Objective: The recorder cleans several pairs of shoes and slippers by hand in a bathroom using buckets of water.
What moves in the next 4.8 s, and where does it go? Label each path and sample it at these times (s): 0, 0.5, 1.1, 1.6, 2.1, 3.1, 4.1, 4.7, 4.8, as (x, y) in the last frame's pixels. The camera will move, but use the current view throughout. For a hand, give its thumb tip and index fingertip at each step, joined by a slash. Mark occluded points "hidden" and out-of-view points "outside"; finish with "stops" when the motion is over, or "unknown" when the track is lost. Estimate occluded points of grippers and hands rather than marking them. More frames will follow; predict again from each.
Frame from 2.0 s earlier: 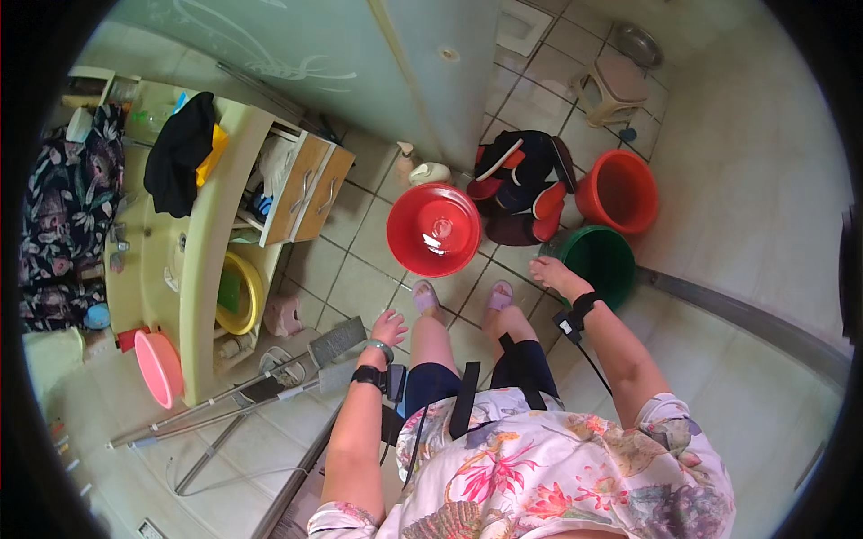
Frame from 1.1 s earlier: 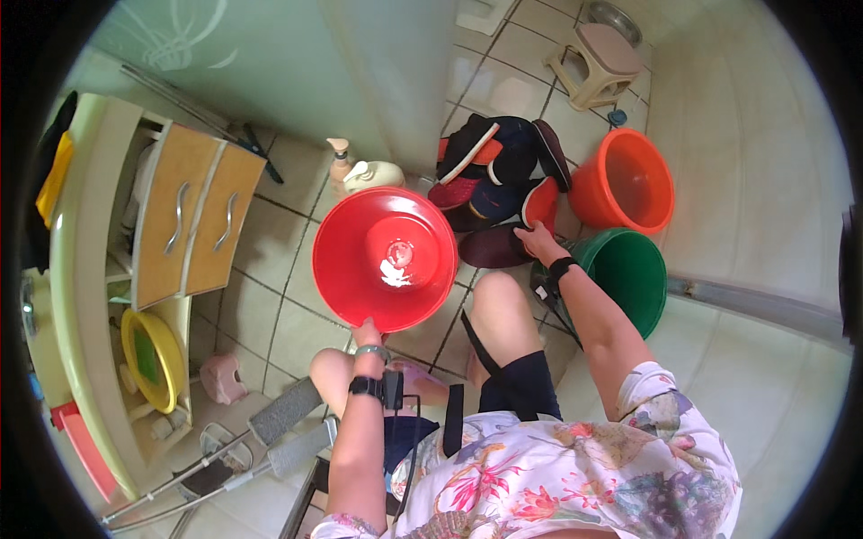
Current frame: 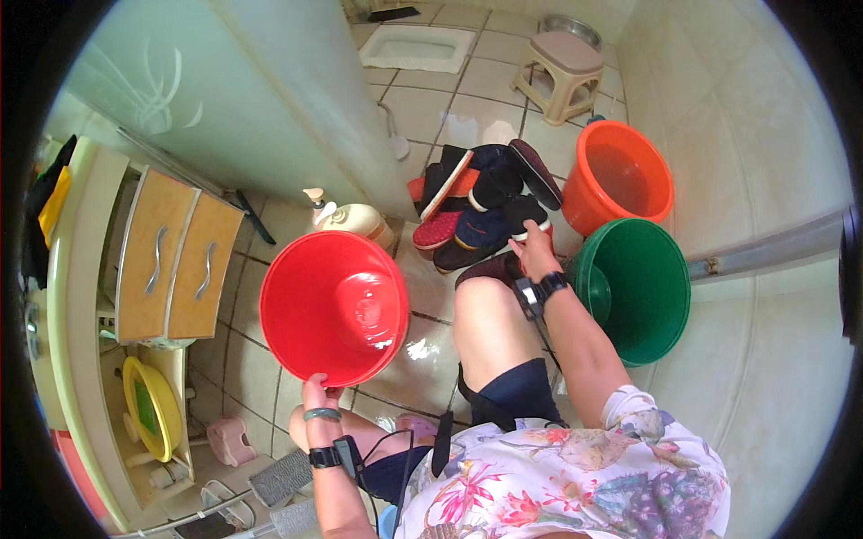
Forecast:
red plastic bucket: (334, 309) (293, 315) (278, 317) stops
black slip-on shoe with orange sole: (526, 217) (481, 226) (410, 296) (417, 328) (398, 359) (397, 368) (365, 339) (506, 318) (525, 318)
left hand: (323, 373)/(318, 363) (284, 375)/(282, 367) (369, 347)/(316, 320) (382, 309)/(377, 316) (392, 343)/(370, 320) (357, 357)/(377, 361) (348, 371)/(357, 366) (347, 373)/(305, 355) (340, 381)/(309, 366)
right hand: (525, 221)/(525, 221) (530, 247)/(509, 246) (484, 293)/(462, 294) (471, 319)/(455, 330) (437, 355)/(430, 359) (444, 367)/(431, 355) (442, 310)/(457, 303) (554, 302)/(549, 297) (574, 304)/(567, 301)

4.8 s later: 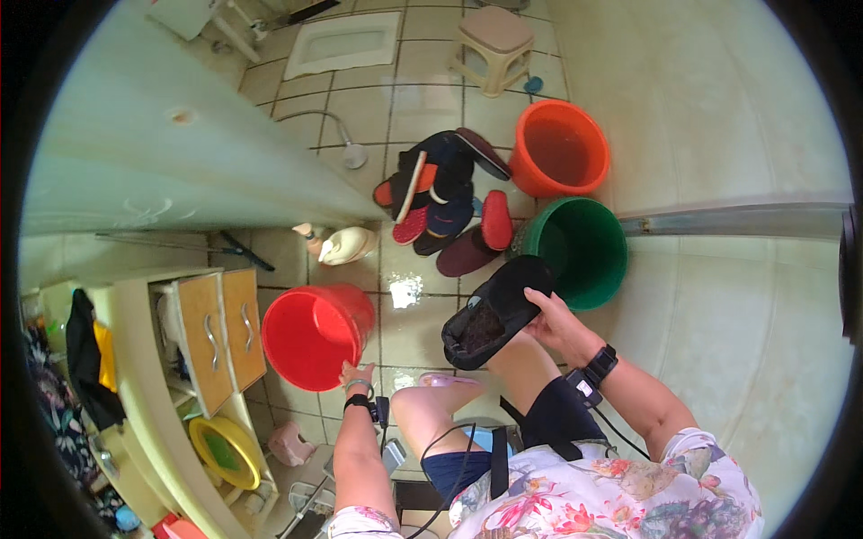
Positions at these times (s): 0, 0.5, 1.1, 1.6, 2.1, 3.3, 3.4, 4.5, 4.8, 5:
black slip-on shoe with orange sole: (496, 313) (498, 315) (524, 293) (477, 127) outside outside outside outside outside outside
left hand: (374, 364)/(345, 359) (402, 389)/(393, 382) (370, 384)/(369, 379) (334, 333)/(335, 328) (309, 300)/(313, 300) outside outside outside/(398, 9) outside outside/(412, 16)
right hand: (528, 290)/(525, 285) (537, 293)/(533, 285) (571, 272)/(561, 268) (544, 110)/(536, 117) outside outside outside outside/(343, 2) outside outside

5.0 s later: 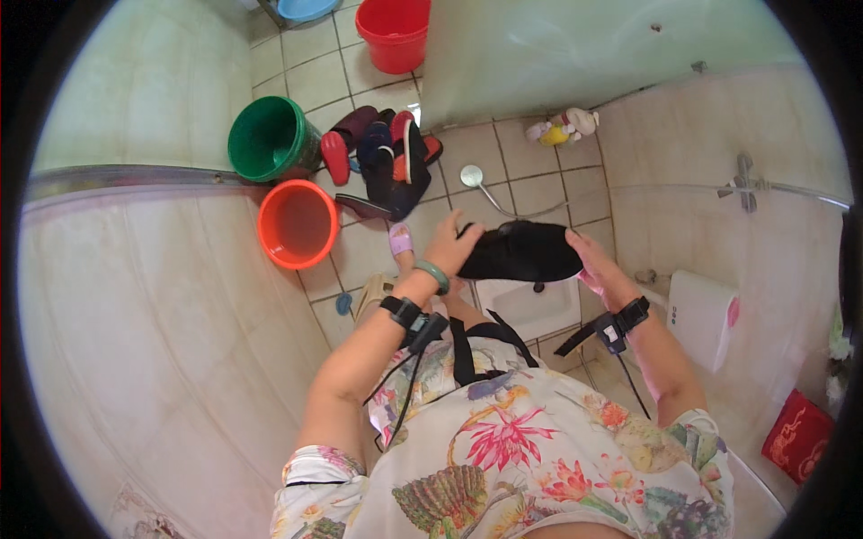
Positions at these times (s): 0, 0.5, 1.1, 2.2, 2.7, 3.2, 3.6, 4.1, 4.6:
black slip-on shoe with orange sole: (519, 252) (537, 263) (558, 285) (553, 296) (551, 296) (532, 278) (475, 232) (351, 141) (347, 151)
left hand: (481, 227)/(468, 216) (478, 225)/(479, 232) (515, 230)/(525, 245) (521, 262)/(537, 270) (519, 260)/(533, 270) (491, 246)/(499, 254) (439, 233)/(445, 210) (328, 143)/(330, 141) (338, 151)/(336, 149)
right hand: (567, 234)/(555, 240) (602, 244)/(576, 251) (614, 279)/(594, 277) (596, 289)/(577, 282) (592, 288)/(573, 282) (578, 270)/(561, 268) (534, 217)/(508, 224) (449, 211)/(434, 218) (407, 154)/(400, 162)

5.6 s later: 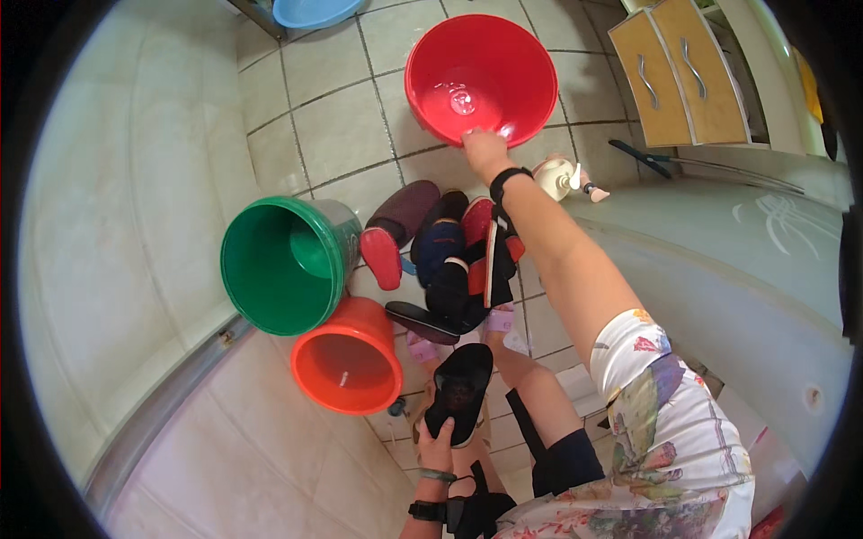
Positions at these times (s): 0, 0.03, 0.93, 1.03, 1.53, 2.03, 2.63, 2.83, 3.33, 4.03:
red plastic bucket: (480, 84) (480, 85) (391, 135) (353, 130) hidden hidden hidden hidden (128, 52) (476, 127)
black slip-on shoe with orange sole: (458, 392) (459, 392) (442, 403) (438, 409) (406, 422) (406, 430) (407, 430) (404, 428) (414, 421) (424, 376)
left hand: (450, 419)/(439, 408) (449, 419)/(439, 408) (432, 438)/(423, 425) (429, 447)/(418, 431) (403, 479)/(386, 461) (405, 491)/(388, 474) (406, 491)/(387, 472) (401, 487)/(381, 469) (408, 477)/(391, 459) (415, 420)/(400, 404)
right hand: (472, 144)/(473, 141) (471, 149)/(470, 148) (476, 59)/(456, 65) (489, 47)/(462, 50) unknown

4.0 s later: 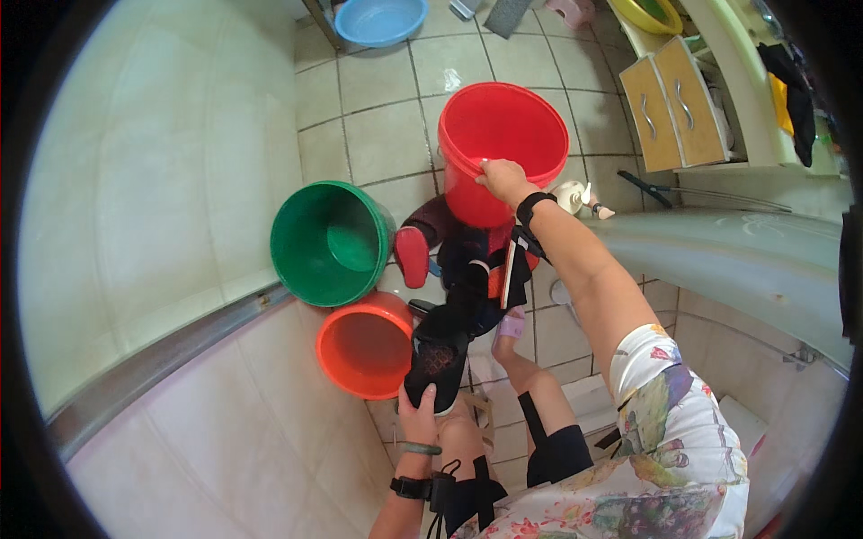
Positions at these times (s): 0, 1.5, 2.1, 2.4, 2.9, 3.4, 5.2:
black slip-on shoe with orange sole: (438, 357) (496, 171) (503, 163) (503, 163) (503, 163) (503, 163) hidden
black slip-on shoe with orange sole: (514, 274) (514, 274) (514, 274) (514, 274) (514, 274) (510, 264) (590, 344)
left hand: (430, 386)/(417, 373) (494, 172)/(483, 162) (493, 295)/(472, 269) (494, 366)/(473, 345) (502, 331)/(480, 311) (531, 308)/(514, 284) (566, 300)/(549, 291)
right hand: (477, 178)/(484, 171) (518, 317)/(517, 307) (516, 332)/(514, 328) (524, 342)/(521, 340) (525, 269)/(536, 262) (502, 259)/(511, 241) (635, 330)/(628, 322)

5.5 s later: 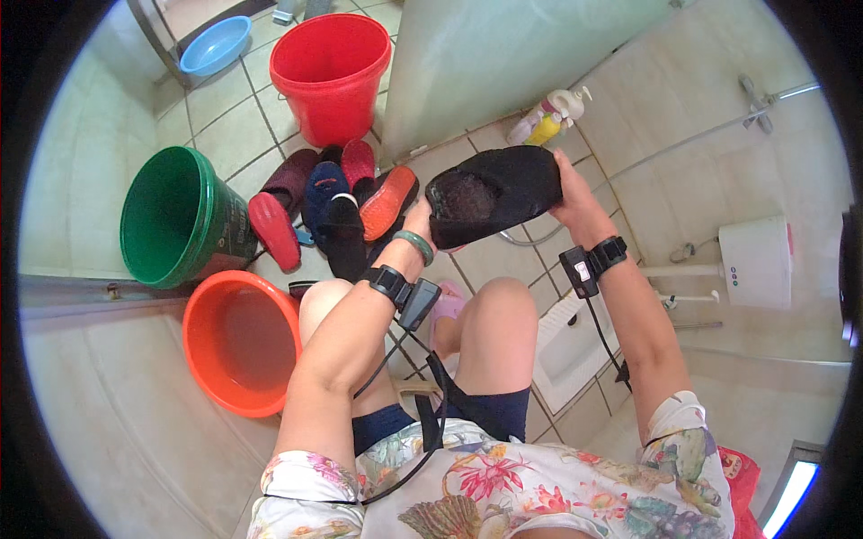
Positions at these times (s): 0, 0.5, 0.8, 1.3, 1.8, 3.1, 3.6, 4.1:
black slip-on shoe with orange sole: (492, 195) (469, 199) (475, 197) (525, 214) (501, 222) (455, 204) (477, 205) (503, 179)
left hand: (432, 184)/(458, 190) (432, 185)/(454, 187) (439, 188)/(458, 190) (509, 228)/(489, 169) (471, 214)/(458, 215) (426, 147)/(431, 165) (445, 154)/(441, 160) (431, 159)/(438, 170)
right hand: (556, 151)/(531, 157) (516, 179)/(494, 176) (520, 187)/(499, 183) (579, 192)/(552, 192) (551, 178)/(528, 185) (477, 149)/(474, 162) (500, 148)/(503, 140) (580, 134)/(553, 139)

